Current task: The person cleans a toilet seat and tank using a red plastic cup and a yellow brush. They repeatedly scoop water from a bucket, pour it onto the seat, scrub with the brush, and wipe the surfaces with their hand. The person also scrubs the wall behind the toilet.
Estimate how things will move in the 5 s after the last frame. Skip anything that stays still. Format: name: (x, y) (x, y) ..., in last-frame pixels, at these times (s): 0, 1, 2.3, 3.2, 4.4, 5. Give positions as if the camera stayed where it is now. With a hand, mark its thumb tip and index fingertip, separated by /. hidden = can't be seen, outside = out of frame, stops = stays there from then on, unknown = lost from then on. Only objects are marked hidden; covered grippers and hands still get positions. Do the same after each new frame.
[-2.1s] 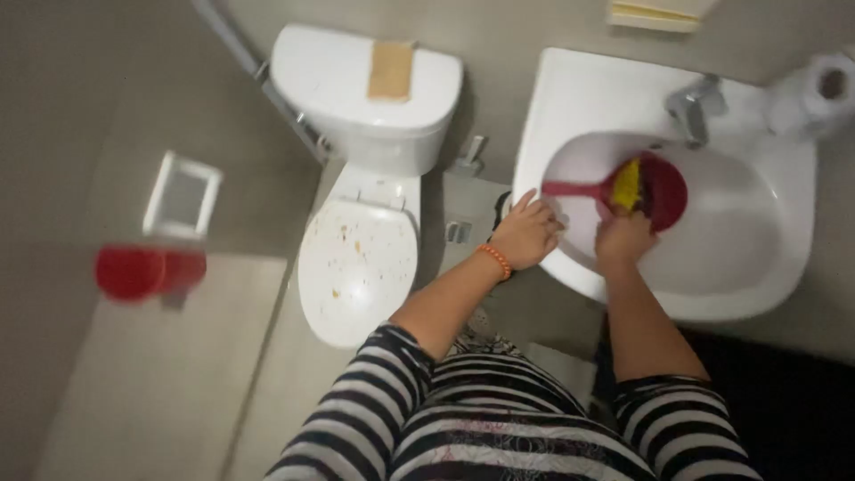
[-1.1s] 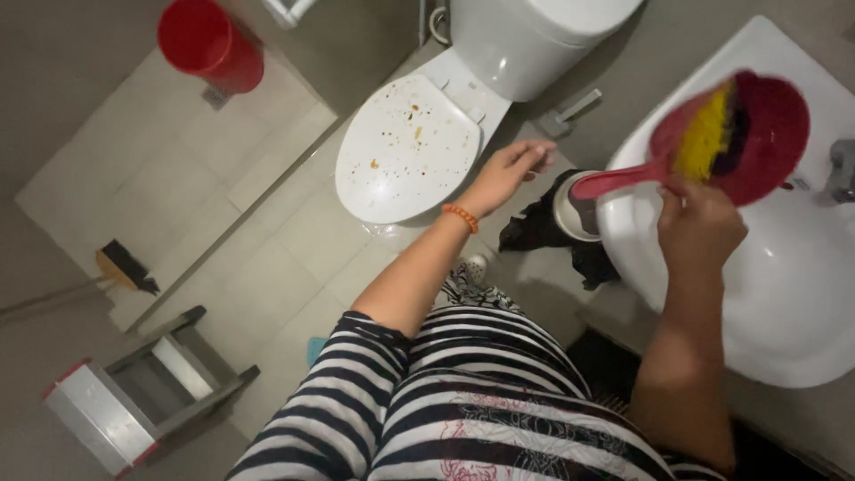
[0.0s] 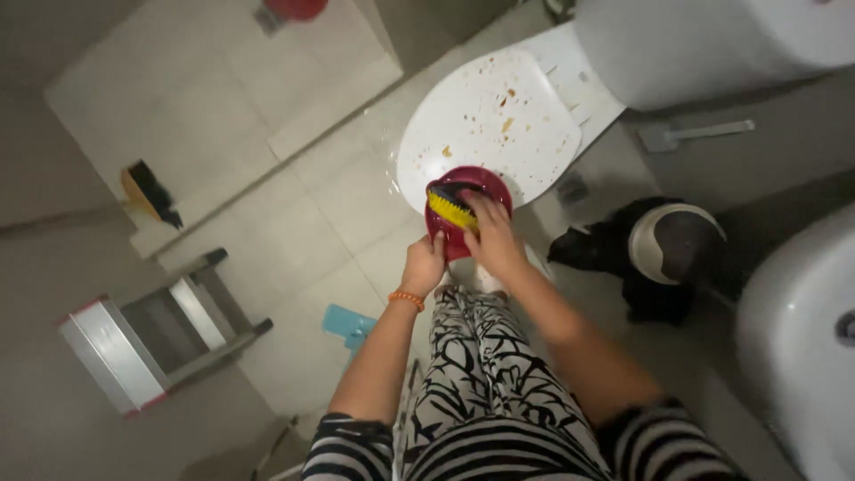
red plastic water dipper: (469, 207) (433, 205) (422, 209) (421, 212) stops
yellow and black scrub brush: (453, 206) (468, 179) (530, 147) (475, 169) (443, 120) (482, 55)
left hand: (441, 231)/(438, 244) (418, 226)/(425, 242) (413, 229)/(414, 245) stops
right hand: (467, 230)/(468, 193) (472, 183)/(476, 183) (524, 138)/(533, 149) (473, 171)/(484, 170) (434, 115)/(448, 118) (484, 75)/(491, 39)

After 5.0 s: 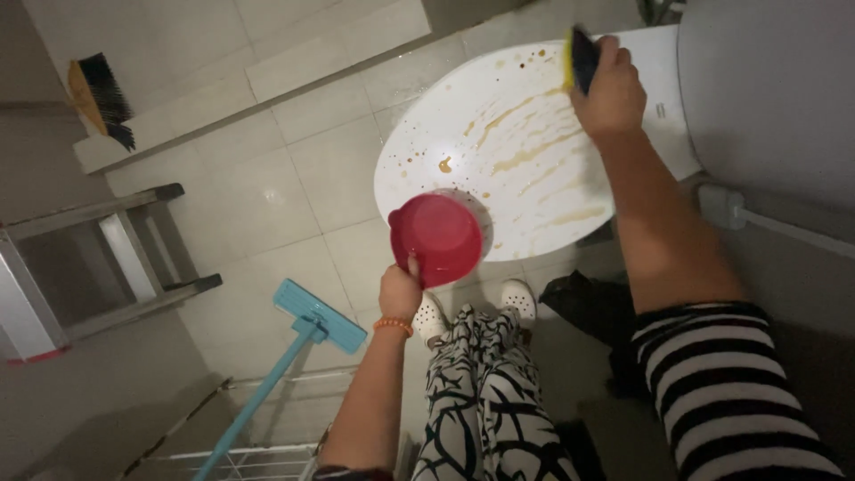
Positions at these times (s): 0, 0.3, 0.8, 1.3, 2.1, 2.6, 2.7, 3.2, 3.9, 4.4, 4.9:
red plastic water dipper: (436, 239) (438, 235) (437, 237) (385, 291) (376, 299) (359, 299) (363, 298) (371, 294) (384, 285) (372, 289) (427, 272)
yellow and black scrub brush: (581, 65) (443, 94) (569, 91) (552, 199) (543, 184) (461, 188) (502, 157) (403, 213) (399, 178) (409, 242) (531, 270)
left hand: (414, 255)/(411, 278) (413, 254)/(412, 274) (415, 256)/(416, 277) (375, 314)/(390, 334) (367, 325)/(384, 342) (355, 324)/(372, 345) (356, 325)/(374, 343) (363, 320)/(376, 335) (372, 311)/(386, 323) (368, 316)/(383, 331) (416, 305)/(429, 317)
right hand: (572, 93)/(602, 48) (448, 100)/(453, 85) (550, 113)/(582, 84) (534, 212)/(560, 193) (522, 201)/(555, 185) (468, 196)/(475, 178) (493, 178)/(515, 151) (408, 231)/(406, 204) (404, 198)/(402, 164) (417, 259)/(409, 234) (529, 279)/(544, 271)

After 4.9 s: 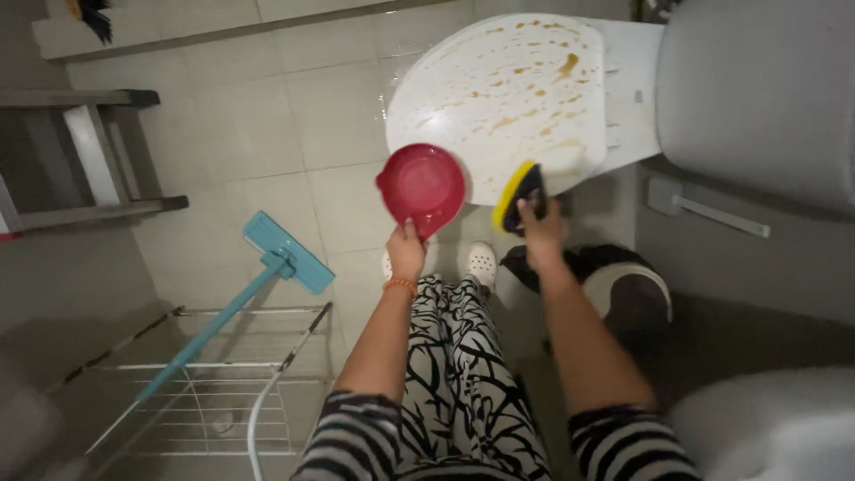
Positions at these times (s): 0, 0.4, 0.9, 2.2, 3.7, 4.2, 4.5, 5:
red plastic water dipper: (422, 187) (450, 173) (460, 160) (445, 185) (448, 213) (474, 235) (470, 228) (448, 219)
yellow and black scrub brush: (521, 196) (485, 219) (422, 192) (393, 203) (380, 245) (402, 254) (399, 255) (385, 252)
left hand: (408, 218)/(418, 232) (439, 203)/(439, 209) (419, 214)/(389, 198) (419, 220)/(412, 211) (411, 253)/(395, 258) (433, 269)/(410, 265) (432, 268)/(415, 263) (420, 260)/(404, 262)
right hand: (519, 204)/(531, 200) (497, 226)/(501, 213) (430, 214)/(441, 194) (514, 143)/(524, 126) (499, 248)/(509, 221) (492, 203)/(471, 201) (594, 110)/(574, 108) (478, 210)/(460, 194)

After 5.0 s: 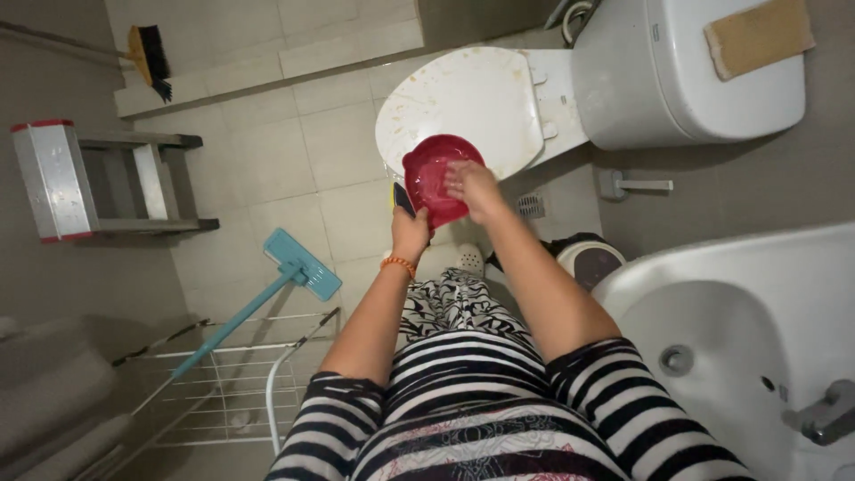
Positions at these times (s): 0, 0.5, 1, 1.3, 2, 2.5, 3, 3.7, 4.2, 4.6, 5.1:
red plastic water dipper: (442, 178) (452, 192) (410, 196) (394, 193) (393, 203) (384, 198) (409, 201) (402, 201) (406, 202) (435, 208) (447, 184)
yellow and black scrub brush: (402, 203) (406, 211) (374, 224) (362, 222) (356, 227) (349, 228) (364, 219) (363, 224) (367, 223) (384, 212) (396, 189)
left hand: (425, 206)/(415, 212) (429, 220)/(414, 224) (396, 225)/(384, 231) (385, 222)/(376, 230) (378, 231)/(367, 237) (372, 228)/(361, 237) (388, 229)/(377, 234) (385, 231)/(371, 235) (389, 230)/(375, 235) (406, 228)/(392, 228) (417, 205)/(403, 202)
right hand: (461, 168)/(449, 162) (469, 188)/(459, 186) (441, 106)/(424, 112) (411, 163)/(402, 165) (401, 154)/(387, 159) (420, 139)/(407, 138) (422, 196)/(414, 194) (468, 120)/(463, 124) (437, 177)/(425, 176) (446, 205)/(439, 202) (491, 128)/(472, 135)

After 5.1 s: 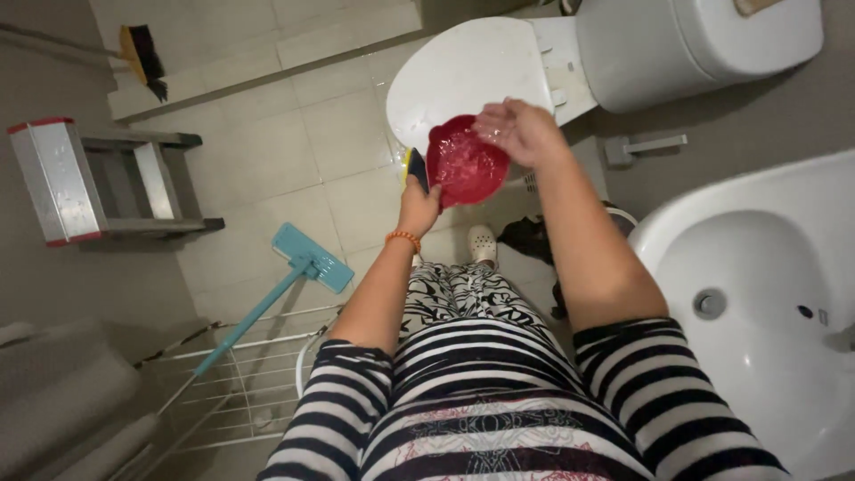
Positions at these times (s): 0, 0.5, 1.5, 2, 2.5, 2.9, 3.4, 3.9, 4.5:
red plastic water dipper: (466, 160) (445, 156) (453, 159) (452, 156) (447, 144) (449, 147) (434, 151) (417, 152) (422, 166)
yellow and black scrub brush: (414, 170) (397, 175) (402, 162) (400, 161) (396, 158) (397, 157) (383, 166) (368, 171) (371, 177)
left hand: (437, 185)/(423, 183) (420, 186)/(408, 190) (422, 182)/(407, 181) (422, 175)/(408, 172) (419, 171)/(406, 173) (420, 174)/(406, 175) (409, 175)/(394, 177) (394, 181)/(383, 186) (394, 191)/(381, 192)
right hand: (509, 97)/(490, 107) (538, 122)/(530, 114) (467, 138)/(470, 139) (471, 109)/(461, 108) (520, 83)/(509, 75) (455, 133)/(445, 138) (444, 83)/(430, 88) (487, 89)/(478, 81) (421, 172)/(420, 166)

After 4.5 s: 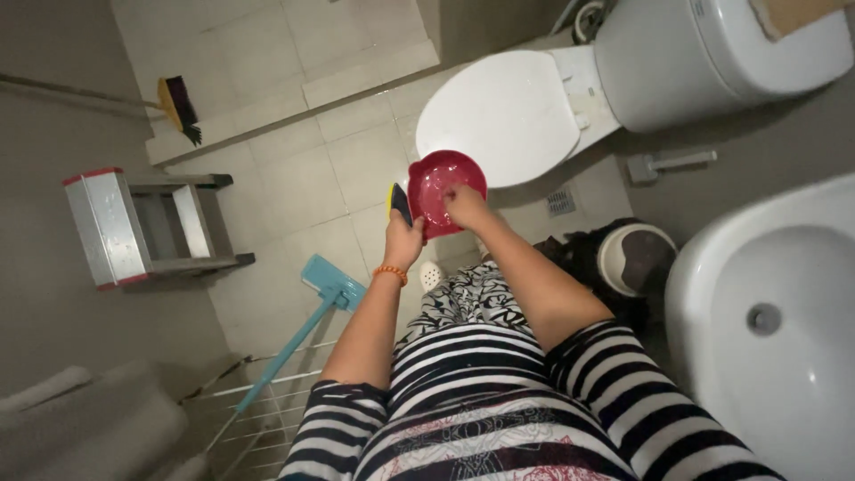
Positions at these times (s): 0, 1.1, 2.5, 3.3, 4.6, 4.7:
red plastic water dipper: (446, 191) (468, 203) (493, 196) (479, 186) (485, 183) (485, 182)
yellow and black scrub brush: (398, 204) (414, 200) (438, 191) (426, 188) stops
left hand: (421, 216)/(408, 218) (433, 220)/(419, 214) (456, 213)/(438, 203) (447, 205)/(431, 203) stops
right hand: (445, 196)/(443, 191) (477, 191)/(469, 193) (494, 182)/(494, 198) (570, 134)/(563, 127) (575, 94)/(553, 94) (561, 114)/(552, 108)

